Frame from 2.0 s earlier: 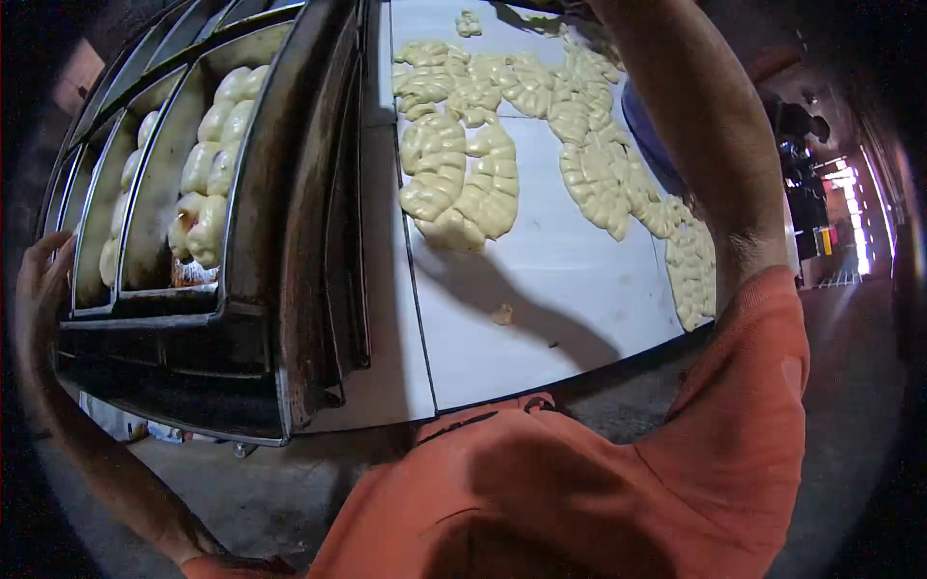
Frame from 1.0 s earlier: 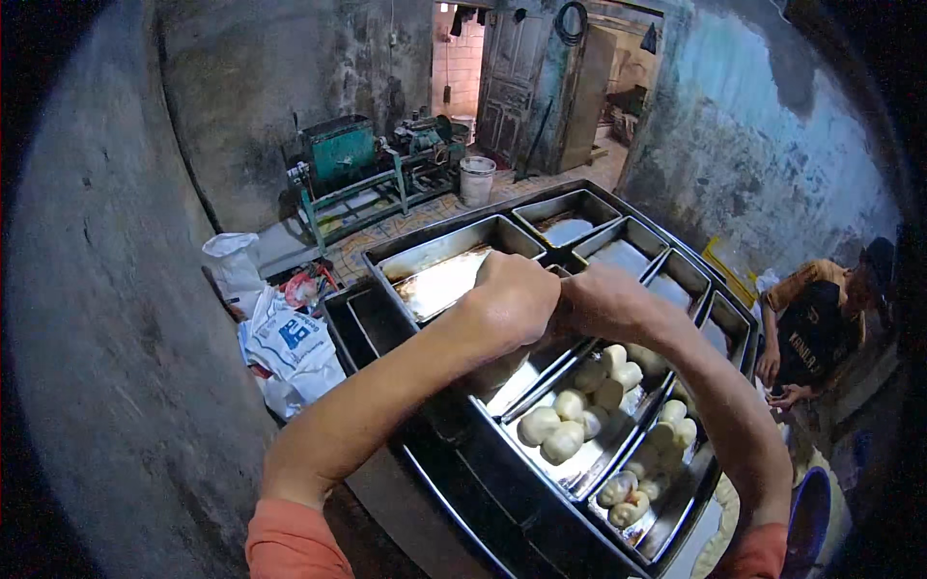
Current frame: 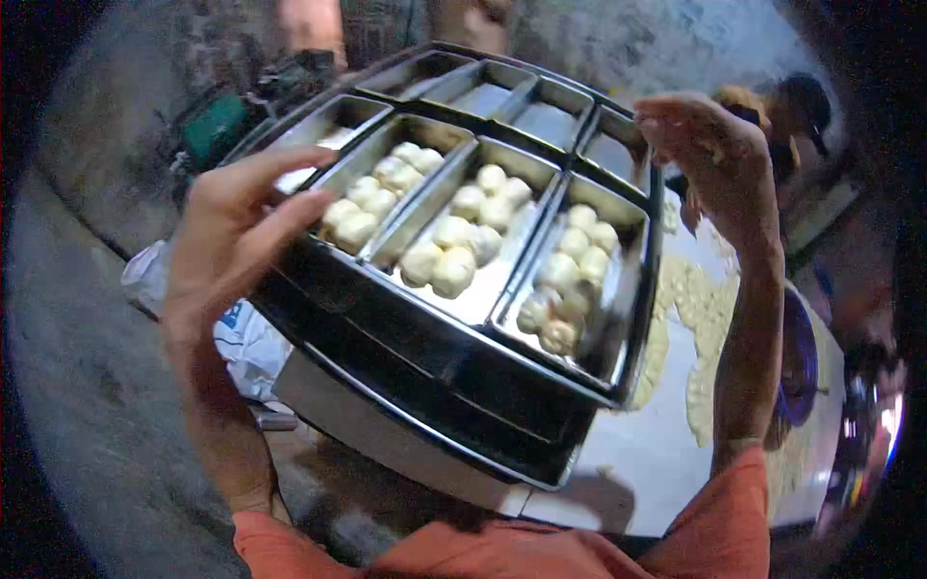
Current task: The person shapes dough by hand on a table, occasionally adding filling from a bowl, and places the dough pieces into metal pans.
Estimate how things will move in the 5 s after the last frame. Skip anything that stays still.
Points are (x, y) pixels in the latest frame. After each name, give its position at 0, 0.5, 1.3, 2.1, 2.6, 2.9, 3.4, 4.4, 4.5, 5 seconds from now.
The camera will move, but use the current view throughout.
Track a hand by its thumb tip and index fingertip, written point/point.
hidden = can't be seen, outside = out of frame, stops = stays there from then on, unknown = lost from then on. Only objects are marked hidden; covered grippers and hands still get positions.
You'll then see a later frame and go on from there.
large stretchy dough lump: (650, 347) (650, 347) (648, 344) (686, 367) (725, 350) (706, 366) (673, 415) stops
left hand: (316, 200)/(322, 162) (588, 535)/(589, 502) (639, 357)/(620, 331) (639, 365)/(625, 355) (632, 362)/(626, 347) (649, 372)/(650, 353) (655, 386)/(652, 382) (653, 371)/(651, 362) (653, 371)/(651, 363) (655, 336)/(650, 330)
right hand: (647, 130)/(635, 112) (651, 418)/(646, 418) (642, 347)/(647, 347) (696, 361)/(697, 353) (738, 345)/(742, 329) (711, 363)/(713, 341) (686, 417)/(684, 404) (664, 374)/(662, 375) (661, 373)/(657, 374) (687, 376)/(681, 375)

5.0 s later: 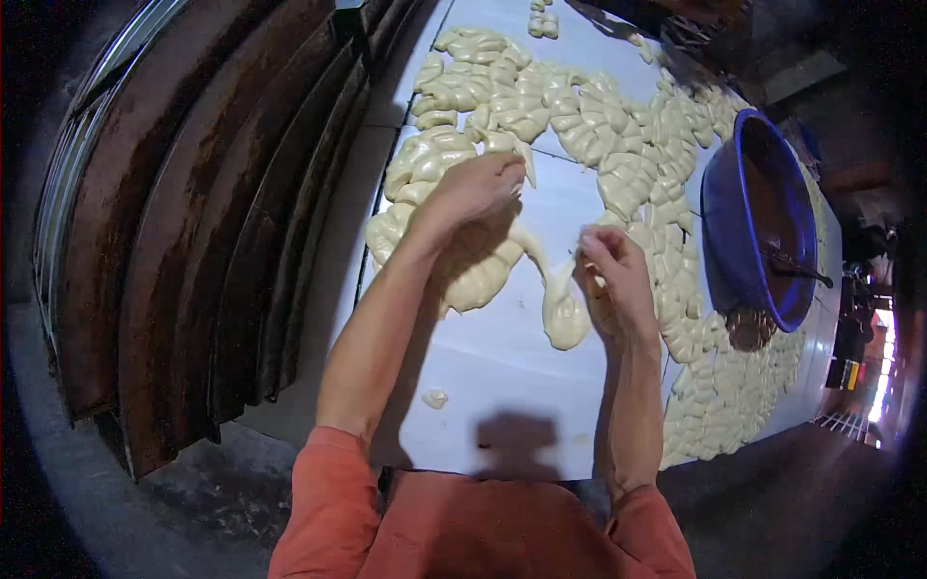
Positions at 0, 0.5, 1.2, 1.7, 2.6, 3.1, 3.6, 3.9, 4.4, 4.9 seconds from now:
large stretchy dough lump: (563, 311) (560, 322) (564, 322) (553, 358) (582, 372) (585, 375) (556, 361) (543, 355) (557, 354) (568, 350)
left hand: (522, 175)/(520, 166) (544, 240)/(538, 233) (553, 282)/(553, 255) (513, 353)/(518, 327) (570, 383)/(591, 344) (574, 380)/(580, 362) (558, 370)/(564, 307) (521, 355)/(508, 328) (539, 352)/(531, 315) (561, 340)/(575, 314)
right hand: (589, 238)/(583, 235) (558, 284)/(565, 282) (576, 321)/(586, 300) (565, 360)/(573, 337) (584, 378)/(587, 363) (587, 377)/(593, 369) (639, 384)/(646, 370) (578, 355)/(584, 337) (577, 327)/(576, 322) (556, 366)/(578, 352)

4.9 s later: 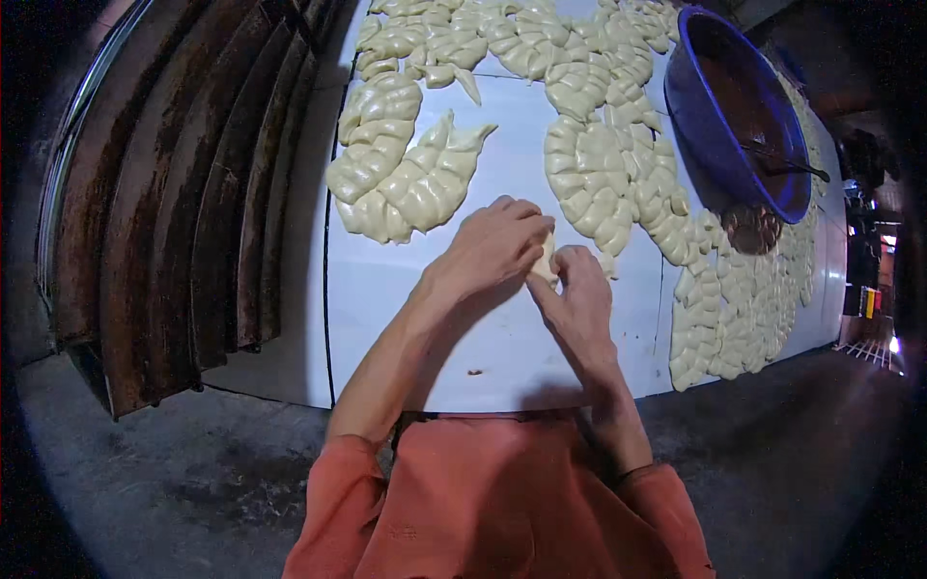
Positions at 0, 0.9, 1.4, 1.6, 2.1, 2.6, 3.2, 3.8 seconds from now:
large stretchy dough lump: (545, 261) (527, 276) (533, 274) (540, 269) (538, 279) (507, 259) (522, 270) (454, 286)
small dough ball: hidden hidden hidden hidden (608, 278) (526, 222) stops
left hand: (535, 250)/(545, 223) (530, 270)/(522, 259) (503, 261)/(497, 241) (526, 284)/(524, 224) (537, 285)/(530, 275) (476, 238)/(480, 204) (510, 291)/(503, 264) (459, 312)/(451, 272)
right hand: (538, 282)/(559, 265) (537, 271)/(538, 264) (594, 266)/(593, 246) (555, 273)/(556, 253) (609, 287)/(612, 260) (562, 226)/(563, 210) (539, 266)/(536, 246) (459, 294)/(464, 266)

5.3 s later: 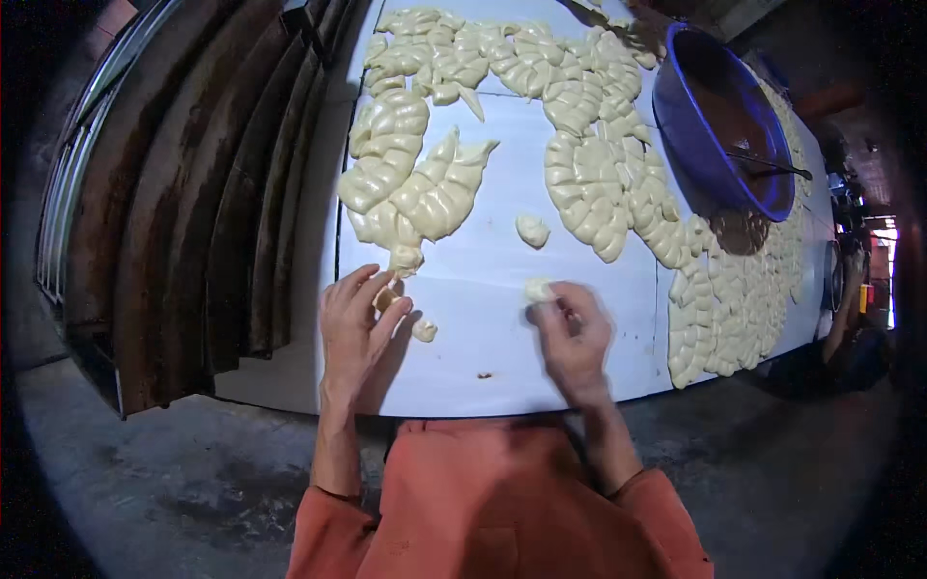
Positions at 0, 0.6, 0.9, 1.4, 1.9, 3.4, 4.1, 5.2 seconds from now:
small round dough piece: (539, 291) (461, 296) stops
pale dough piece: hidden (454, 176) (466, 155) (491, 141) (568, 222) (560, 198) (667, 203) (743, 157)
left hand: (405, 304)/(390, 276) (449, 207)/(437, 184) (471, 185)/(466, 171) (472, 194)/(470, 185) (476, 200)/(473, 184) (550, 213)/(539, 193) (680, 213)/(644, 156) (663, 230)/(653, 224)
right hand: (539, 306)/(543, 288) (476, 162)/(490, 142) (490, 140)/(492, 141) (509, 131)/(507, 125) (571, 204)/(554, 178) (560, 199)/(565, 187) (656, 213)/(653, 190) (735, 140)/(730, 143)

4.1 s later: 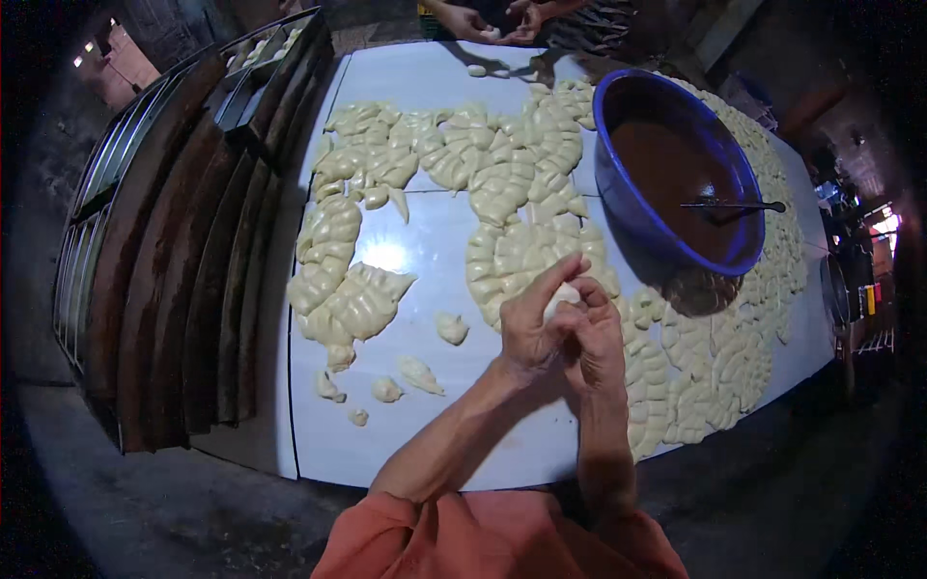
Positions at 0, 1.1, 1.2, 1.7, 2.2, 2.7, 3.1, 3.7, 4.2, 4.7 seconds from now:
pale dough piece: (562, 300) (685, 215) (682, 225) (508, 337) (455, 375) (432, 408) (441, 441) (447, 433) stops
oblong dough piece: (420, 376) (420, 376) (420, 376) (420, 376) (420, 376) (420, 376) (420, 376) (426, 380) (443, 398) (553, 384)
left hand: (572, 311)/(555, 244) (586, 315)/(583, 307) (602, 308)/(602, 300) (483, 334)/(493, 331) (448, 348)/(457, 342) (430, 399)/(445, 387) (434, 430)/(437, 415) (425, 395)/(399, 359) (430, 407)/(410, 349) (582, 406)/(541, 325)
right hand: (559, 308)/(561, 281) (677, 196)/(673, 200) (684, 198)/(678, 199) (519, 350)/(525, 311) (461, 367)/(458, 355) (443, 400)/(452, 385) (452, 445)/(457, 425) (430, 365)/(425, 359) (452, 401)/(453, 385) (568, 367)/(562, 355)

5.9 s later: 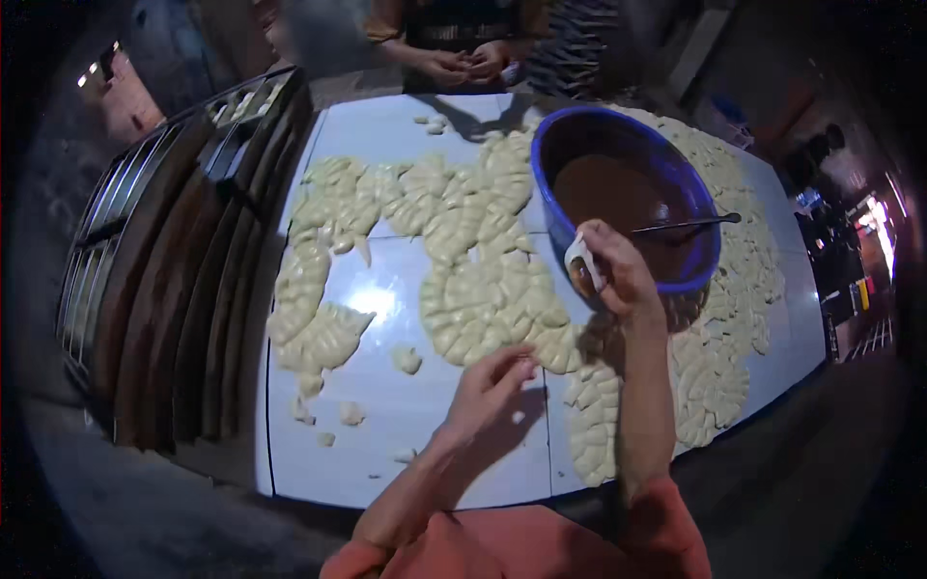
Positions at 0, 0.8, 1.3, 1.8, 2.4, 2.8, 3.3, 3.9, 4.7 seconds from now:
small round dough piece: (350, 414) (350, 414) (350, 414) (350, 414) (384, 388) (438, 385) (581, 317) (613, 245) (495, 359)
oblong dough piece: (584, 266) (418, 384) (412, 402) (399, 432) stops
left hand: (529, 365)/(531, 349) (416, 369)/(420, 360) (406, 399)/(414, 386) (398, 417)/(414, 408) (342, 429)/(331, 410) (395, 405)/(395, 382) (563, 388)/(541, 335) (515, 391)/(514, 379) (465, 382)/(469, 370)
right hand: (588, 231)/(582, 234) (430, 381)/(428, 370) (415, 404)/(421, 388) (407, 441)/(407, 423) (351, 413)/(355, 398) (418, 399)/(423, 388) (607, 295)/(605, 288) (608, 234)/(609, 239) (474, 394)/(477, 372)

